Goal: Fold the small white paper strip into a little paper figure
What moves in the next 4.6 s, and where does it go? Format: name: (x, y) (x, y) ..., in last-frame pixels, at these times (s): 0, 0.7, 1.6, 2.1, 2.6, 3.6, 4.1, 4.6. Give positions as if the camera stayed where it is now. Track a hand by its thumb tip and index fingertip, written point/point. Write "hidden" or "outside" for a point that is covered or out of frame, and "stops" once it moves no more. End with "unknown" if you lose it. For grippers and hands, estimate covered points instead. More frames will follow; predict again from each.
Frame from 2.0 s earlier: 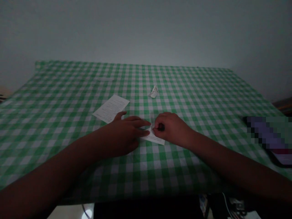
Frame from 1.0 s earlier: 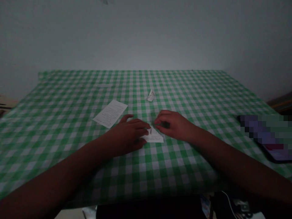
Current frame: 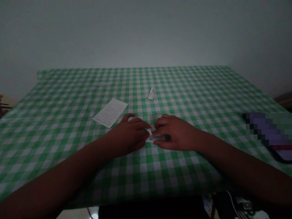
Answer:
small white folded paper strip: (151, 134) (151, 131) (151, 128) (149, 124) (150, 123) (149, 124) (150, 128) (153, 130)
left hand: (145, 139)/(148, 138) (148, 134)/(152, 132) (147, 129)/(151, 127) (145, 125)/(146, 125) (144, 125)/(146, 125) (143, 125)/(148, 123) (144, 134)/(150, 129) (151, 138)/(151, 130)
right hand: (156, 143)/(155, 140) (154, 132)/(156, 134) (152, 126)/(155, 126) (153, 129)/(150, 126) (156, 135)/(150, 123) (161, 132)/(151, 125) (157, 127)/(155, 126) (154, 130)/(158, 124)

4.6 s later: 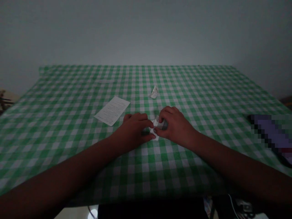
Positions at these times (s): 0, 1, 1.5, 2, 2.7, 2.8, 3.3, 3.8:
right hand: (156, 129)/(160, 123) (159, 120)/(165, 119) (161, 116)/(167, 117) (158, 122)/(165, 121) (154, 132)/(162, 130) (155, 132)/(162, 130) (154, 135)/(160, 133) (154, 136)/(161, 133)

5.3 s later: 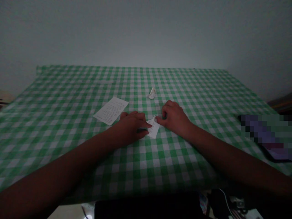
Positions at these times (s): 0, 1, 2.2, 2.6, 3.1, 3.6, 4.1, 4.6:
right hand: (157, 119)/(165, 119) (156, 122)/(164, 122) (158, 118)/(164, 119) (158, 119)/(163, 121) (153, 128)/(159, 128) (152, 129)/(160, 127) (153, 130)/(161, 129) (159, 116)/(166, 116)

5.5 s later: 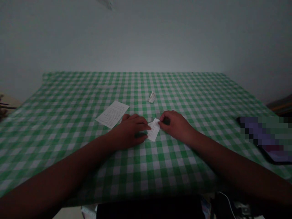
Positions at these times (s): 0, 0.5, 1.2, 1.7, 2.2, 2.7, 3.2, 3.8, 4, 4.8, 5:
small white folded paper strip: (153, 130) (149, 126) (149, 135) (150, 135) (151, 135) (151, 134) (151, 134) (151, 132) (152, 131) (148, 128) (148, 128)
left hand: (145, 137)/(151, 131) (137, 125)/(146, 122) (143, 133)/(150, 133) (149, 145)/(152, 134) (147, 139)/(151, 133) (147, 137)/(152, 132) (147, 137)/(152, 133) (147, 136)/(150, 136) (147, 134)/(151, 134) (143, 130)/(148, 127) (143, 132)/(147, 129)
right hand: (159, 123)/(160, 123) (154, 136)/(152, 136) (159, 142)/(153, 136) (155, 139)/(151, 135) (156, 136)/(153, 135) (159, 135)/(160, 138) (156, 138)/(153, 133) (156, 134)/(158, 134) (156, 130)/(158, 131) (156, 141)/(145, 132) (155, 144)/(144, 134)

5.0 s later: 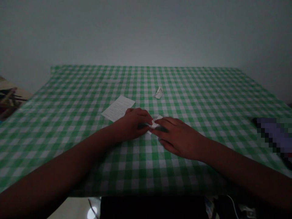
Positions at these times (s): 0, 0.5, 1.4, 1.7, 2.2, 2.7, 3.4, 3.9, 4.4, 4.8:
left hand: (149, 129)/(153, 126) (149, 129)/(154, 126) (145, 129)/(154, 125) (148, 131)/(153, 125) (147, 130)/(154, 126) (148, 130)/(153, 128) (150, 131)/(153, 128) (153, 133)/(155, 130) (155, 134)/(156, 130) (155, 134)/(156, 129)
right hand: (161, 142)/(150, 131) (161, 143)/(150, 131) (162, 142)/(151, 132) (161, 142)/(150, 131) (164, 137)/(155, 127) (169, 127)/(162, 120) (158, 124)/(160, 119) (164, 119)/(167, 117) (161, 127)/(164, 124) (165, 117)/(170, 117)

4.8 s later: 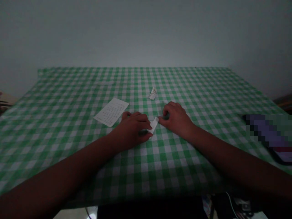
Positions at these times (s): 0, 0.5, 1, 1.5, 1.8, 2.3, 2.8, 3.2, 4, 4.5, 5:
right hand: (160, 118)/(165, 117) (159, 119)/(165, 119) (157, 123)/(164, 122) (156, 126)/(163, 125) (160, 116)/(167, 116) (157, 127)/(157, 127) (156, 136)/(157, 138) (156, 127)/(157, 127) (156, 128)/(157, 127) (157, 127)/(160, 125) (156, 133)/(161, 130)

